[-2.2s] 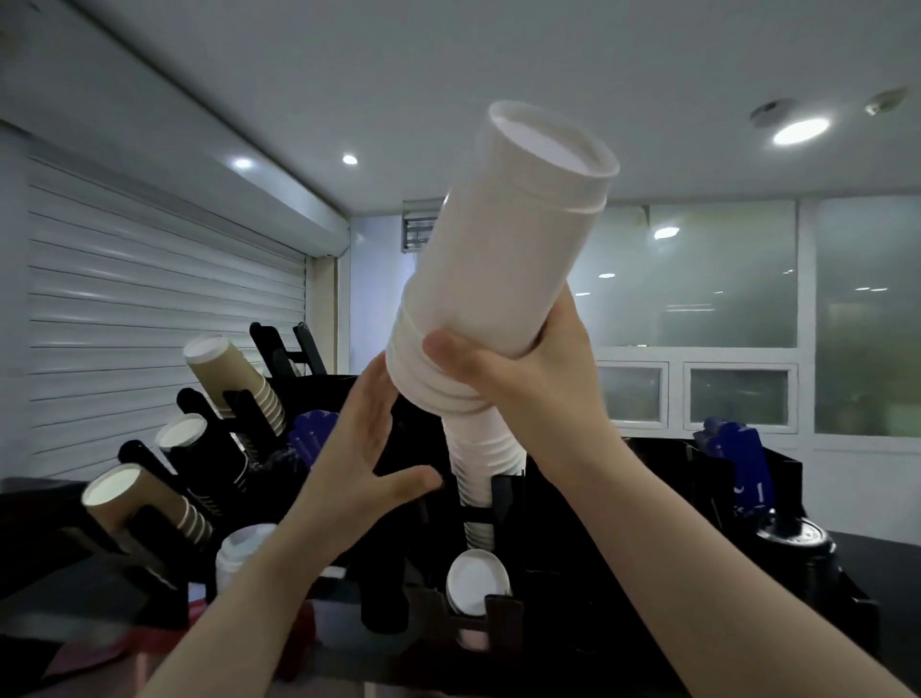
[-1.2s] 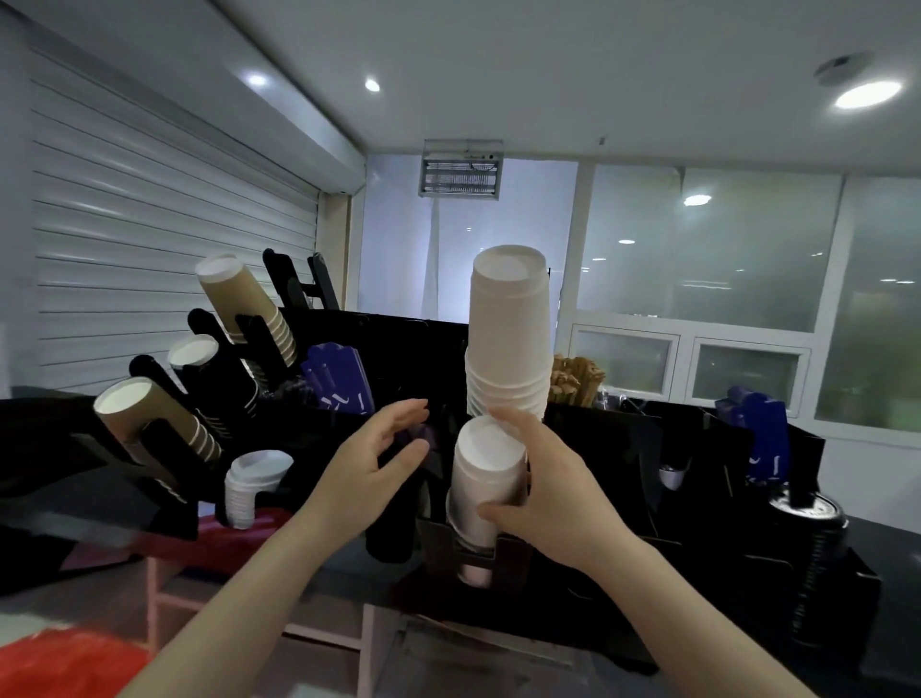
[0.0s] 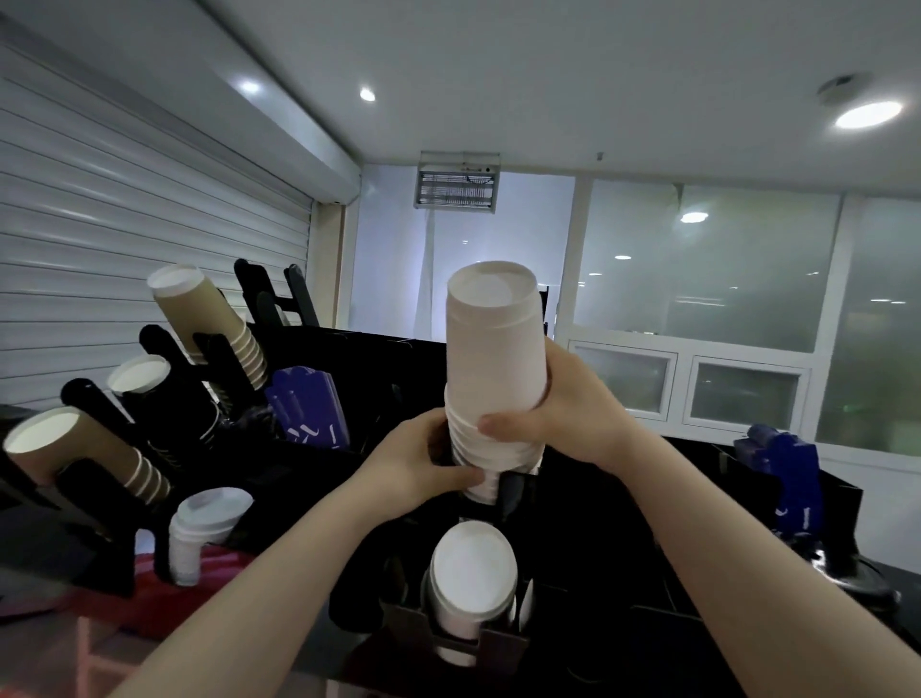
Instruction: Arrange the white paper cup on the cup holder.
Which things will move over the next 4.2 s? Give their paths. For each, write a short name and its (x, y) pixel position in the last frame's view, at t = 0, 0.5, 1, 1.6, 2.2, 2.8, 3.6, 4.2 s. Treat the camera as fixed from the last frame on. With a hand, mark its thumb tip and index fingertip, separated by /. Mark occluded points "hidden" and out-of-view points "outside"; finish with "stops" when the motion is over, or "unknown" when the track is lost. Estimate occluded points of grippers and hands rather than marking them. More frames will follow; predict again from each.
stack of white paper cups: (494, 357) (532, 236) (557, 161) (515, 266) (501, 324) (511, 319) stops
stack of white paper cups: hidden (490, 415) (490, 415) (490, 415) (490, 415) (478, 410) (477, 401) (481, 391)
left hand: (474, 476)/(478, 425) (467, 455)/(454, 376) (536, 268)/(513, 177) (502, 340)/(481, 290) (492, 348)/(473, 293) (434, 393)/(451, 403) (453, 397)/(469, 455) (457, 390)/(467, 465)
right hand: (476, 427)/(485, 353) (483, 313)/(526, 236) (557, 136)/(598, 46) (496, 262)/(530, 205) (510, 314)/(500, 319) (513, 392)/(498, 373) (459, 472)/(482, 447) (451, 465)/(488, 438)

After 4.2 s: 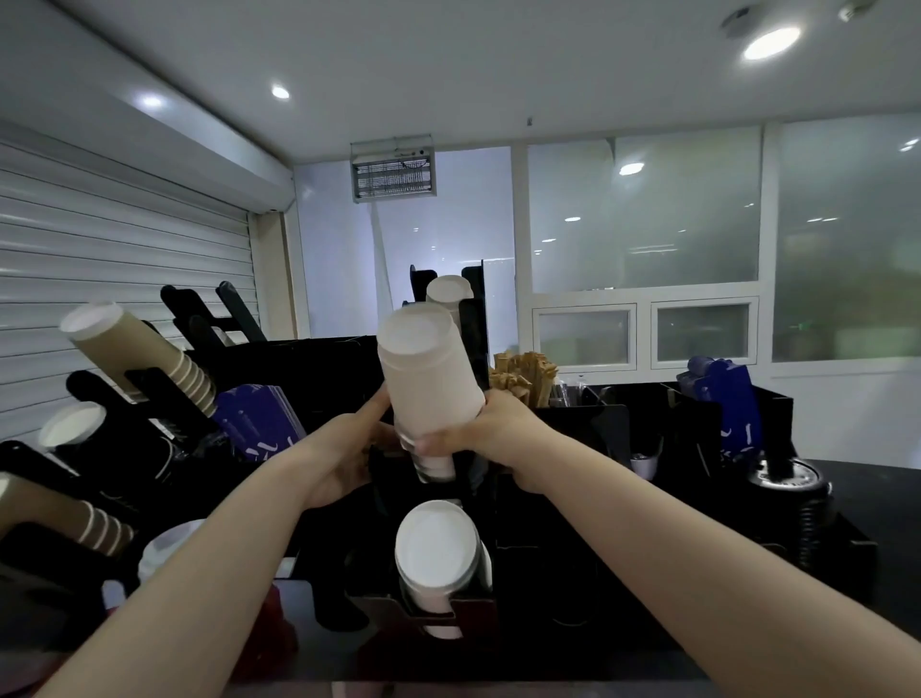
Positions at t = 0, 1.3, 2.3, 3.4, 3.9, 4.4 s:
stack of white paper cups: (429, 374) (446, 304) (441, 348) stops
white paper cup: hidden (443, 423) (443, 423) (443, 419) (445, 420) (440, 402)
left hand: (399, 378)/(425, 448) (443, 349)/(387, 321) (418, 344)/(381, 318) (409, 389)/(425, 455) (419, 384)/(422, 458) (412, 390)/(420, 441)
right hand: (403, 451)/(441, 418) (423, 297)/(454, 233) (451, 331)/(452, 306) (474, 417)/(464, 423) (476, 417)/(470, 421) (447, 445)/(442, 415)

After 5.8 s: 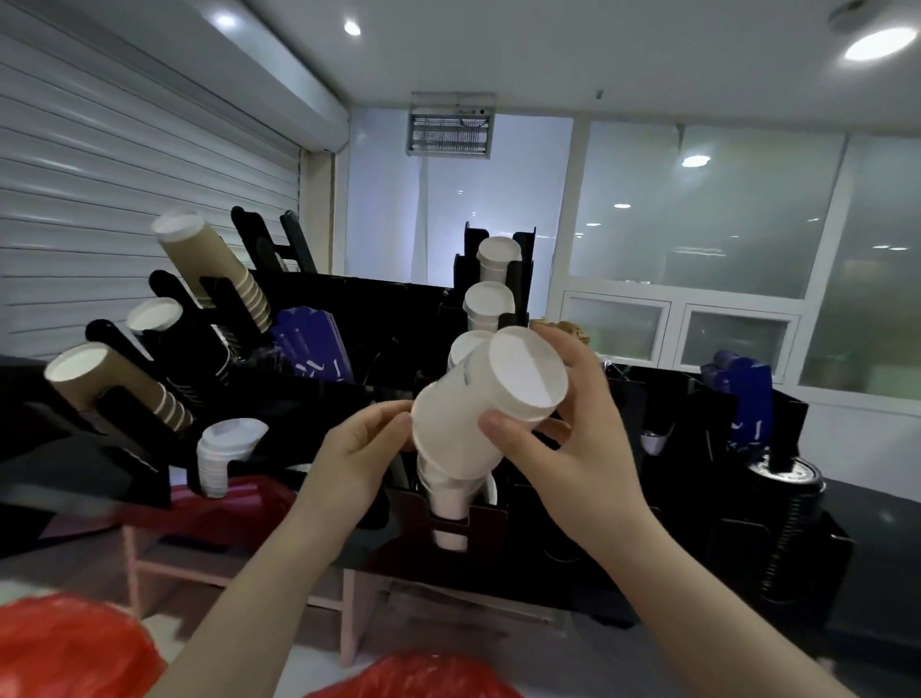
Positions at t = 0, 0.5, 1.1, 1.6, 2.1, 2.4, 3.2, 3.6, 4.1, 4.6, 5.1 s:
white paper cup: (489, 400) (522, 251) (500, 206) (495, 237) (497, 253) stops
white paper cup: (468, 351) (468, 351) (468, 351) (468, 351) (468, 351) (468, 351) (479, 371) (482, 368) (483, 368) (482, 344) (483, 279)
left hand: (409, 416)/(430, 404) (407, 337)/(414, 304) (481, 299)/(453, 258) (480, 301)/(455, 263) (477, 300)/(452, 264) (423, 298)/(424, 282) (452, 354)/(453, 405) (450, 356)/(444, 409) (458, 349)/(433, 395) (451, 326)/(453, 361) (421, 252)/(459, 267)
right hand: (480, 421)/(522, 329) (507, 268)/(575, 196) (489, 197)/(526, 140) (480, 238)/(503, 198) (509, 259)/(499, 242) (533, 305)/(512, 298) (507, 363)/(504, 405) (499, 365)/(506, 382) (499, 358)/(504, 366) (512, 280)/(485, 337) (480, 306)/(510, 215)

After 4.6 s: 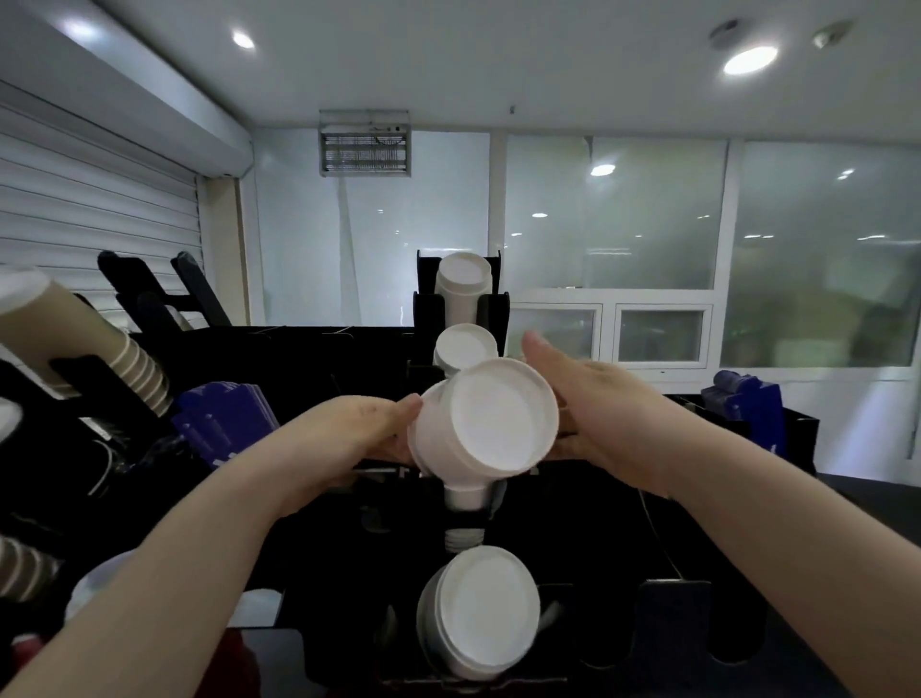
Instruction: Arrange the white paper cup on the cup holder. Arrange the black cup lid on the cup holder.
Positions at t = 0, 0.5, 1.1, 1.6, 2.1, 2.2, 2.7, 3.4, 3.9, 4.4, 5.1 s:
white paper cup: (484, 422) (483, 338) (473, 305) (464, 348) stops
left hand: (432, 396)/(437, 439) (379, 301)/(434, 317) (464, 435)/(446, 378) (458, 430)/(411, 355) (438, 426)/(400, 362) (411, 453)/(380, 388) (376, 541)/(355, 457) (623, 661)/(616, 538) (734, 583)/(714, 509) (713, 590)/(664, 515) (707, 596)/(664, 517)
right hand: (516, 332)/(485, 410) (491, 383)/(526, 250) (467, 298)/(481, 212) (462, 354)/(451, 301) (481, 412)/(450, 370) (475, 474)/(445, 444) (456, 592)/(431, 514) (757, 667)/(734, 606) (855, 544)/(823, 477) (834, 567)/(799, 491) (829, 536)/(806, 476)

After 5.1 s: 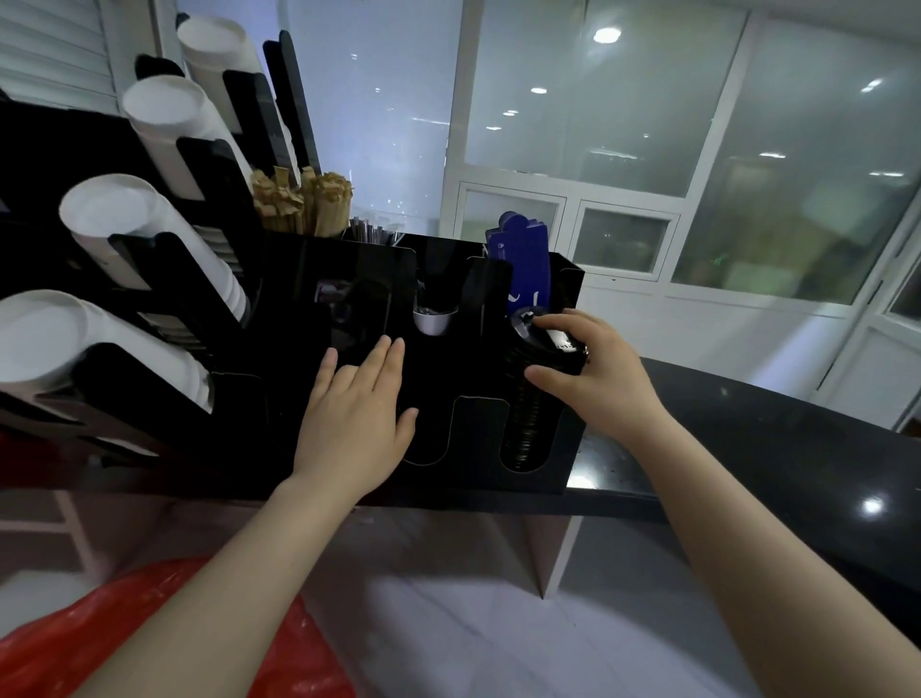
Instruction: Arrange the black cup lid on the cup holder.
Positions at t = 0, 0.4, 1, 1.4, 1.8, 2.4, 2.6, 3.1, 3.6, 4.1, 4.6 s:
stack of black cup lids: (547, 343) (557, 304) (429, 354) (412, 400) (412, 412) (406, 416) (423, 430) stops
stack of black cup lids: hidden (533, 372) (533, 372) (533, 372) (533, 372) (533, 372) (533, 372) (537, 377) (540, 356) (548, 339) (369, 324)
left hand: (409, 410)/(390, 340) (417, 406)/(395, 331) (374, 424)/(371, 356) (373, 428)/(366, 354) (369, 431)/(366, 357) (369, 432)/(362, 357) (369, 433)/(361, 360) (368, 439)/(361, 366) (369, 439)/(364, 364) (372, 439)/(367, 365) (292, 535)/(248, 434)
right hand: (527, 369)/(532, 317) (542, 336)/(559, 277) (411, 400)/(426, 339) (406, 428)/(418, 376) (424, 447)/(431, 416) (414, 468)/(418, 388) (440, 465)/(434, 410) (528, 398)/(528, 348) (539, 383)/(543, 342) (543, 377)/(553, 331) (380, 373)/(386, 315)

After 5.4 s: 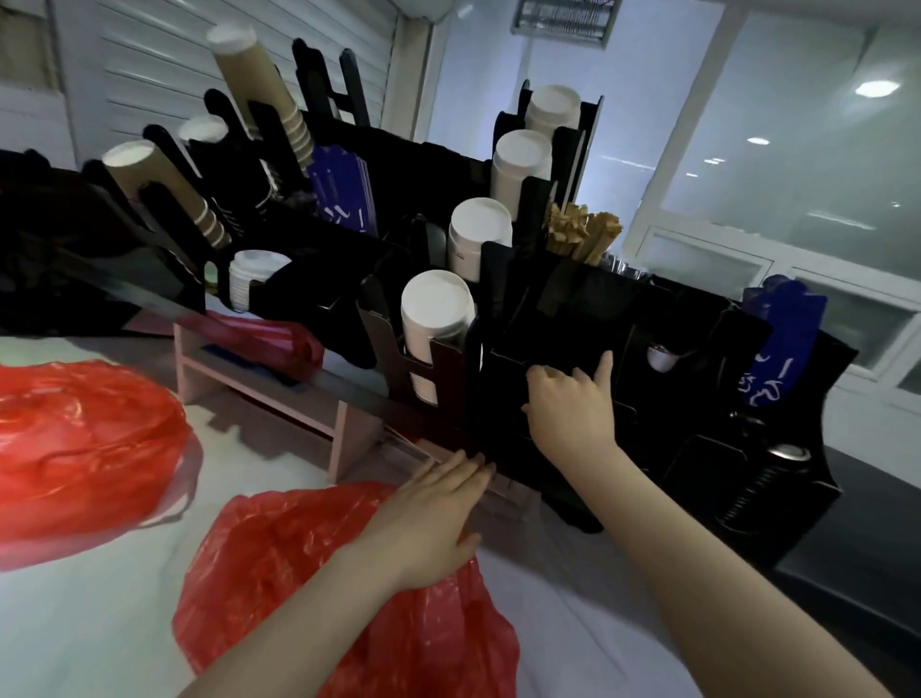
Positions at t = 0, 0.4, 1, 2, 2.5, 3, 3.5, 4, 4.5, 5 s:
stack of black cup lids: (530, 396) (530, 410) (540, 412) (540, 412) (540, 412) (540, 412) (540, 412) (540, 412) hidden hidden
stack of black cup lids: (770, 472) (770, 472) (770, 472) (775, 442) (814, 411) (668, 416) (312, 417) (177, 368) (288, 299) (356, 294)
left hand: (483, 524)/(496, 448) (490, 505)/(511, 430) (502, 498)/(520, 424) (612, 452)/(627, 391) (618, 452)/(629, 389) (638, 434)/(647, 419) (306, 428)/(310, 436) (107, 392)/(127, 379) (214, 333)/(225, 314) (277, 329)/(297, 276)
right hand: (538, 407)/(542, 394) (532, 437)/(541, 428) (538, 459)/(552, 396) (773, 468)/(787, 427) (811, 446)/(837, 410) (667, 464)/(689, 411) (317, 481)/(354, 397) (188, 422)/(234, 361) (296, 344)/(334, 298) (371, 330)/(391, 288)

